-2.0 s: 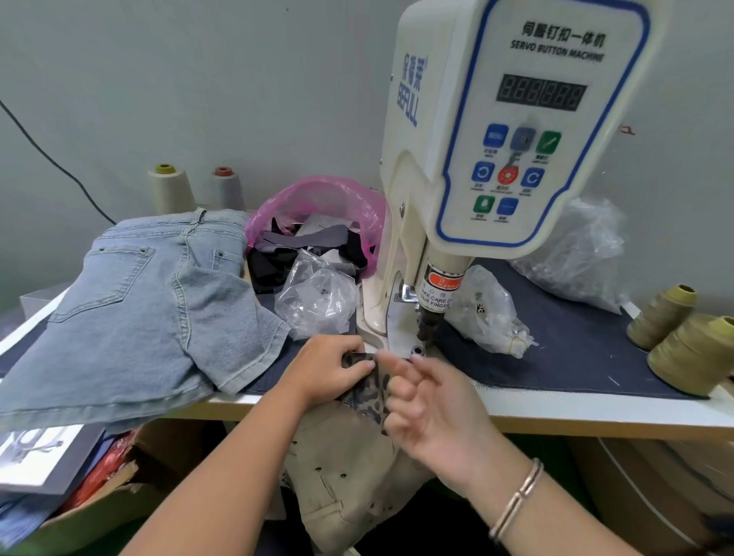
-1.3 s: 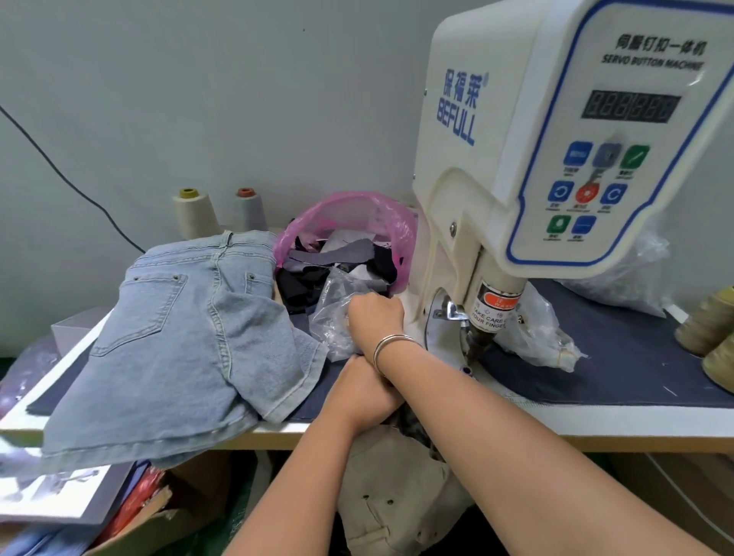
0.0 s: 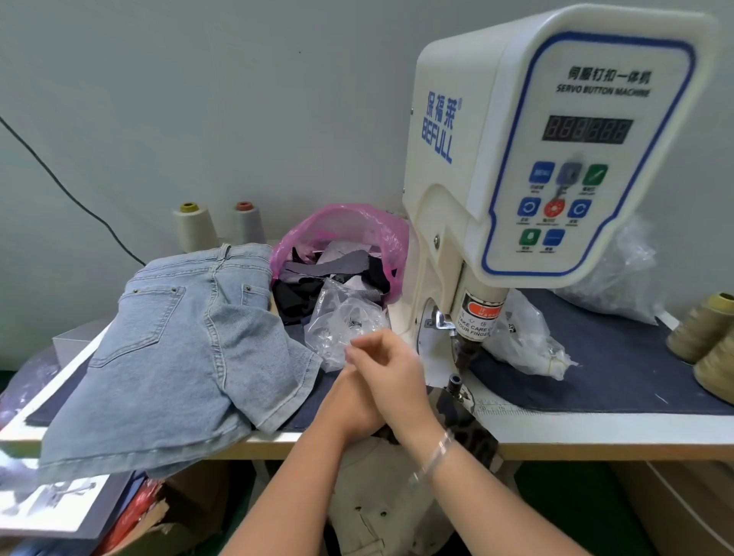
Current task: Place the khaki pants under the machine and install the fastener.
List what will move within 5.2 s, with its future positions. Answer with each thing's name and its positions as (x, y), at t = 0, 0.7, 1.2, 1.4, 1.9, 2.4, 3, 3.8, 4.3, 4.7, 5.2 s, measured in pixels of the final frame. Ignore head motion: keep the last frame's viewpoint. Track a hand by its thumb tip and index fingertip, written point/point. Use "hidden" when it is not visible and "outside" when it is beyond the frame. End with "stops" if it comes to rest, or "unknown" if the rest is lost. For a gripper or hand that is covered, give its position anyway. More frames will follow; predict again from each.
khaki pants with leopard-print cuffs: (384, 487) (410, 484) (406, 489) (406, 490) (406, 490) (406, 490) (406, 490) (439, 485) (451, 453) (443, 455) (473, 452)
small metal fastener: (350, 345) (465, 371) (466, 372) (464, 373) (464, 371) (461, 372) (454, 376) hidden hidden hidden hidden
left hand: (395, 388)/(401, 382) (408, 391)/(385, 399) (405, 390)/(385, 398) (405, 390)/(385, 400) (404, 390)/(384, 400) (405, 390)/(387, 400) (406, 390)/(386, 401) (440, 392)/(438, 396) (430, 382)/(412, 383) (413, 376)/(424, 377) (427, 380)/(425, 378)
right hand: (349, 350)/(351, 349) (457, 377)/(459, 364) (461, 375)/(465, 363) (457, 377)/(457, 362) (469, 378)/(468, 350) (458, 374)/(463, 336) (458, 377)/(459, 340) (476, 400)/(463, 397) (486, 358)/(470, 350) (490, 361)/(478, 343) (532, 359)/(521, 333)

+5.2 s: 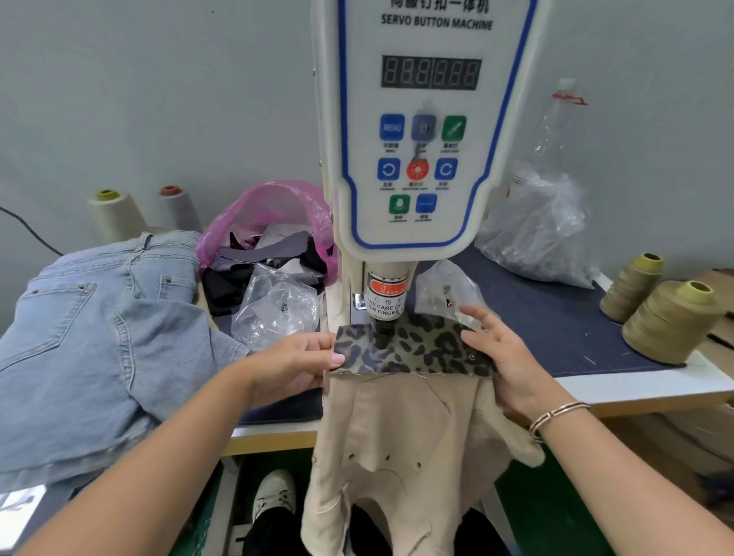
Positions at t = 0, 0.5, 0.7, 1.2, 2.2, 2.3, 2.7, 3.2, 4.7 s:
khaki pants with leopard-print cuffs: (401, 430) (409, 426) (414, 428) (415, 432) (316, 464) (313, 464) (315, 466) (315, 465) (321, 470)
left hand: (348, 363)/(357, 360) (358, 363)/(356, 350) (362, 365)/(359, 349) (357, 363)/(340, 350) (294, 376)/(297, 369) (294, 375)/(296, 370) (287, 374)/(285, 369) stops
right hand: (460, 332)/(453, 307) (480, 336)/(476, 315) (484, 336)/(481, 315) (484, 334)/(482, 313) (460, 328)/(452, 322) (466, 296)/(455, 300) (448, 311)/(452, 303) (451, 316)/(451, 307) (387, 349)/(376, 353)

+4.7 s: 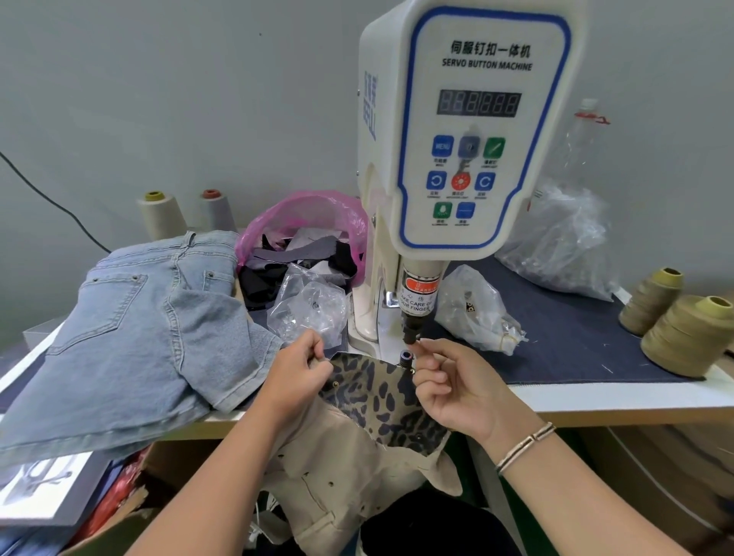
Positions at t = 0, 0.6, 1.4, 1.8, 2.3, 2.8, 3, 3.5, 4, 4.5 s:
khaki pants with leopard-print cuffs: (347, 456) (334, 458) (335, 458) (333, 460) (327, 458) (334, 455) (333, 461) (348, 455) stops
small metal fastener: hidden hidden hidden hidden (316, 310) (313, 292) (311, 292) (415, 378) (406, 350) (405, 351)
left hand: (320, 369)/(316, 363) (324, 368)/(325, 360) (329, 362)/(326, 362) (329, 370)/(329, 366) (330, 367)/(331, 357) (330, 372)/(327, 363) stops
right hand: (415, 344)/(404, 348) (327, 311)/(315, 311) (324, 300)/(314, 298) (327, 298)/(318, 292) (318, 313)/(317, 311) (314, 291)/(313, 294) (310, 292)/(313, 292) (433, 385)/(427, 376) (404, 346)/(405, 344) (406, 351)/(402, 350)

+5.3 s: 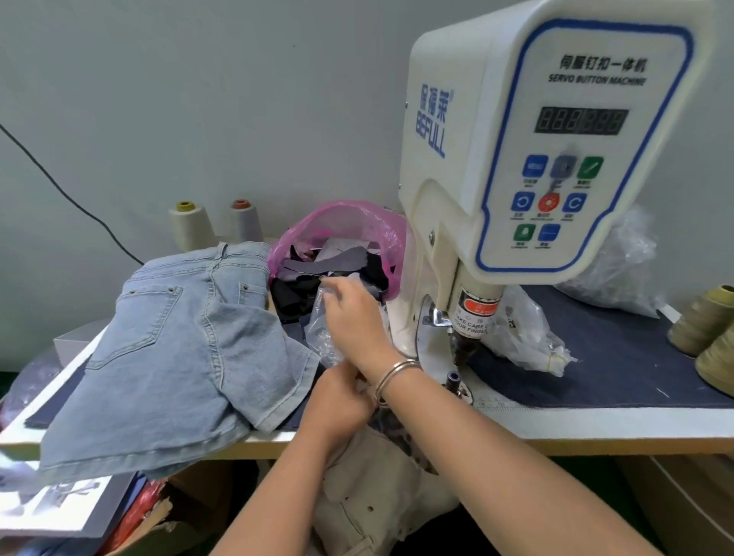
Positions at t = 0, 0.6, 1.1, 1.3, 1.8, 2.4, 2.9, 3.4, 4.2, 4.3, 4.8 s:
khaki pants with leopard-print cuffs: (373, 487) (374, 470) (376, 471) (376, 469) (370, 479) (293, 397) (281, 428) (265, 437) (264, 444) (264, 445) (289, 441)
triangular leopard-print fabric scrap: hidden hidden hidden hidden (309, 259) (407, 428) (378, 452) (372, 434) (365, 422) (365, 422) (389, 424)
left hand: (369, 385)/(372, 386) (368, 392)/(365, 382) (370, 393)/(367, 384) (369, 392)/(365, 382) (378, 377)/(373, 382) (233, 243)/(228, 231) (297, 327)/(319, 300) (355, 376)/(352, 386) (346, 389)/(341, 384) (345, 389)/(344, 379) (373, 382)/(373, 385)
right hand: (328, 294)/(319, 283) (367, 277)/(358, 276) (363, 283)/(352, 278) (363, 279)/(356, 271) (343, 258)/(336, 252) (418, 417)/(407, 386) (392, 432)/(372, 413) (390, 418)/(387, 398) (392, 427)/(389, 385) (390, 422)/(389, 387) (418, 433)/(425, 447)

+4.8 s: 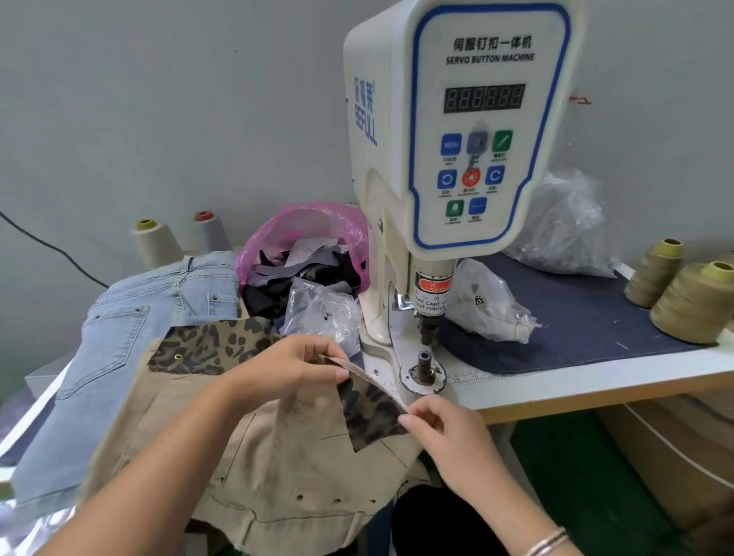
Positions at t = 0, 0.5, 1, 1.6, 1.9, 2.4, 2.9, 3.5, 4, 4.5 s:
khaki pants with leopard-print cuffs: (270, 441) (371, 453) (369, 444) (367, 448) (366, 444) (365, 446) (374, 450) (365, 455) stops
triangular leopard-print fabric scrap: (367, 410) (432, 390) (405, 375) (404, 381) (401, 373) (400, 372) (425, 393) stops
left hand: (347, 373)/(347, 375) (386, 367)/(382, 376) (358, 366)/(349, 374) (356, 364)/(350, 372) (356, 359)/(344, 367) (350, 357)/(342, 365) (375, 370)/(375, 377) (370, 371)/(378, 367) stops
right hand: (397, 416)/(404, 428) (461, 368)/(449, 372) (441, 355)/(441, 341) (442, 366)/(443, 346) (440, 356)/(443, 338) (441, 355)/(446, 340) (465, 382)/(467, 367) (475, 303)/(477, 298) (478, 299)/(478, 302) (490, 293)/(488, 297)

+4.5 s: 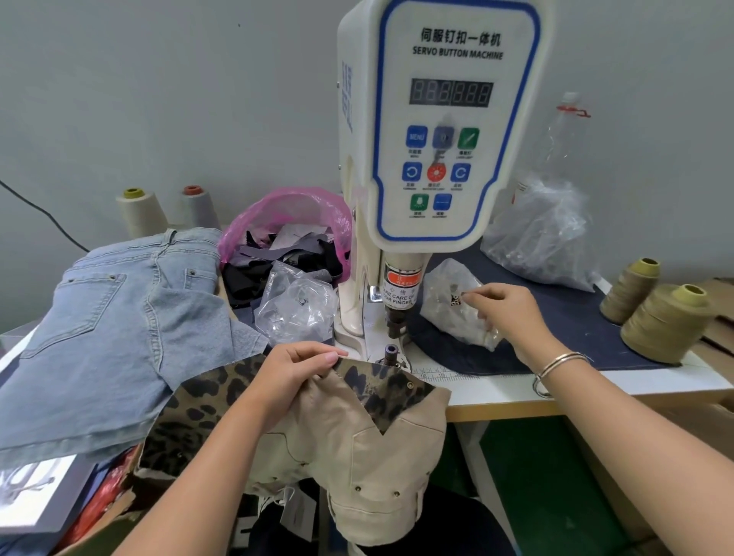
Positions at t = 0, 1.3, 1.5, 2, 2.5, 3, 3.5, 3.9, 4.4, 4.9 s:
triangular leopard-print fabric scrap: (384, 390) (380, 393) (380, 394) (379, 393) (370, 421) (374, 426) (372, 424) (372, 424) (380, 394) (379, 392)
small metal fastener cap: (461, 297) (392, 340) (392, 339) hidden hidden hidden hidden hidden hidden hidden
small metal fastener: hidden hidden hidden hidden hidden hidden hidden (299, 294) (392, 355) (391, 345)
left hand: (336, 357)/(346, 356) (336, 356)/(346, 355) (341, 358)/(345, 356) (336, 356)/(346, 355) (329, 367)/(334, 370) (333, 369)/(335, 372) (335, 375)/(332, 386) (336, 374)/(337, 382) (337, 357)/(345, 355) (338, 356)/(346, 355)
right hand: (464, 293)/(462, 297) (392, 336)/(377, 351) (391, 333)/(378, 347) (396, 359)/(379, 375) (314, 295)/(310, 283) (310, 298)/(298, 294) (305, 299)/(306, 304) (303, 292)/(301, 297) (391, 360)/(387, 360) (390, 340)/(394, 337)

